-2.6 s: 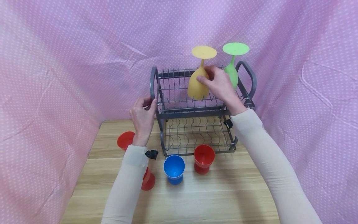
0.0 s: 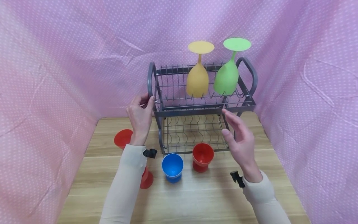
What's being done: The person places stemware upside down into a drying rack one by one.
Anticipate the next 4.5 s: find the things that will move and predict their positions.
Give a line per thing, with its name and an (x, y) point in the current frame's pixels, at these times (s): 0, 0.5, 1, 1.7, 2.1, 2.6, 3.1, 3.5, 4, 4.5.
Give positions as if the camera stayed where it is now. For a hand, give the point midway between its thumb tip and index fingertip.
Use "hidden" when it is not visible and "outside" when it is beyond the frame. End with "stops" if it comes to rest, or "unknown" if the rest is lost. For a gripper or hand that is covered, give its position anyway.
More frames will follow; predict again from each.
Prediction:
left hand: (149, 94) (149, 94) (148, 95) (149, 97) (147, 106) (145, 117) (151, 130) (161, 139) (168, 144) (175, 149)
right hand: (223, 121) (218, 144) (212, 152) (206, 157) (205, 157) (204, 158) (206, 158) (208, 154) stops

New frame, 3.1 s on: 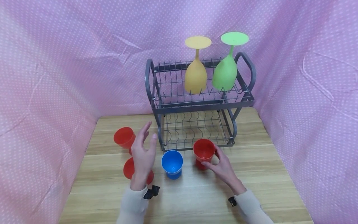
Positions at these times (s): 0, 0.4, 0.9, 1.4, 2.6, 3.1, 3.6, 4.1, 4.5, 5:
red plastic wine glass: (204, 154) (207, 151) (205, 151) (205, 150) (206, 151) (206, 150) (206, 150) (207, 149) (204, 148) (198, 142)
left hand: (150, 128) (159, 137) (167, 142) (174, 146) (189, 151) (189, 151) (190, 153) (189, 152) (186, 150) (178, 148)
right hand: (205, 154) (207, 151) (206, 151) (206, 150) (197, 157) (194, 158) (195, 158) (195, 158) (199, 156) (208, 153)

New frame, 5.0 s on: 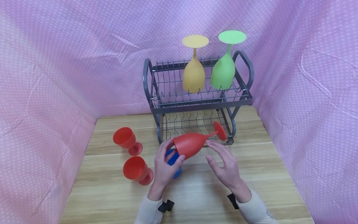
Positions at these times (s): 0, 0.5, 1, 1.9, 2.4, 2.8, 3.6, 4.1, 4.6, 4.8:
red plastic wine glass: (196, 141) (194, 140) (195, 140) (199, 142) (200, 143) (201, 143) (205, 141) stops
left hand: (177, 147) (174, 146) (174, 147) (176, 147) (177, 148) (177, 148) (150, 125) (141, 104) (143, 92) (144, 91)
right hand: (206, 152) (207, 148) (206, 143) (203, 140) (204, 140) (206, 140) (211, 139) stops

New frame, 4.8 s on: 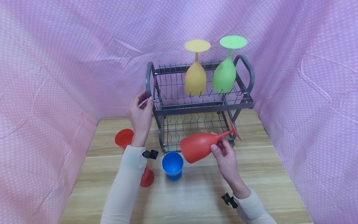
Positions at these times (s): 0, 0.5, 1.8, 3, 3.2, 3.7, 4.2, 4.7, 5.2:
red plastic wine glass: (205, 143) (205, 139) (199, 115) (192, 84) (190, 80) (183, 71) (177, 65) (172, 65) (167, 67)
right hand: (211, 141) (210, 137) (202, 112) (195, 81) (193, 77) (185, 66) (176, 60) (170, 59) (164, 63)

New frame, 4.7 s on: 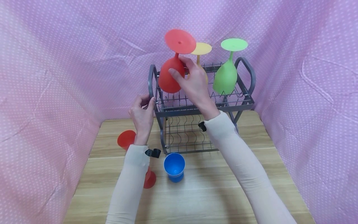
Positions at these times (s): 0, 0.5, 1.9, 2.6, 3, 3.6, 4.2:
red plastic wine glass: (174, 67) (169, 69) (169, 75) stops
left hand: (150, 95) (150, 94) (150, 94) (150, 94) (150, 95) (147, 103) (150, 119)
right hand: (172, 62) (166, 65) (167, 70) (173, 76) (177, 85) (186, 105) (193, 127)

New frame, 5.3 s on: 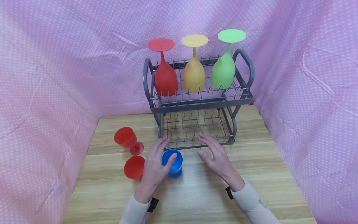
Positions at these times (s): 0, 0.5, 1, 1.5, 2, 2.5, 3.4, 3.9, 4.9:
blue plastic wine glass: (173, 164) (173, 164) (173, 164) (176, 163) (177, 163) (178, 161) (178, 151) (179, 145) (184, 139)
left hand: (171, 148) (178, 155) (180, 160) (182, 163) (180, 162) (176, 155) (162, 143) (158, 141) (162, 138)
right hand: (198, 146) (200, 148) (205, 149) (206, 149) (208, 149) (208, 148) (209, 145) (212, 142) (204, 142)

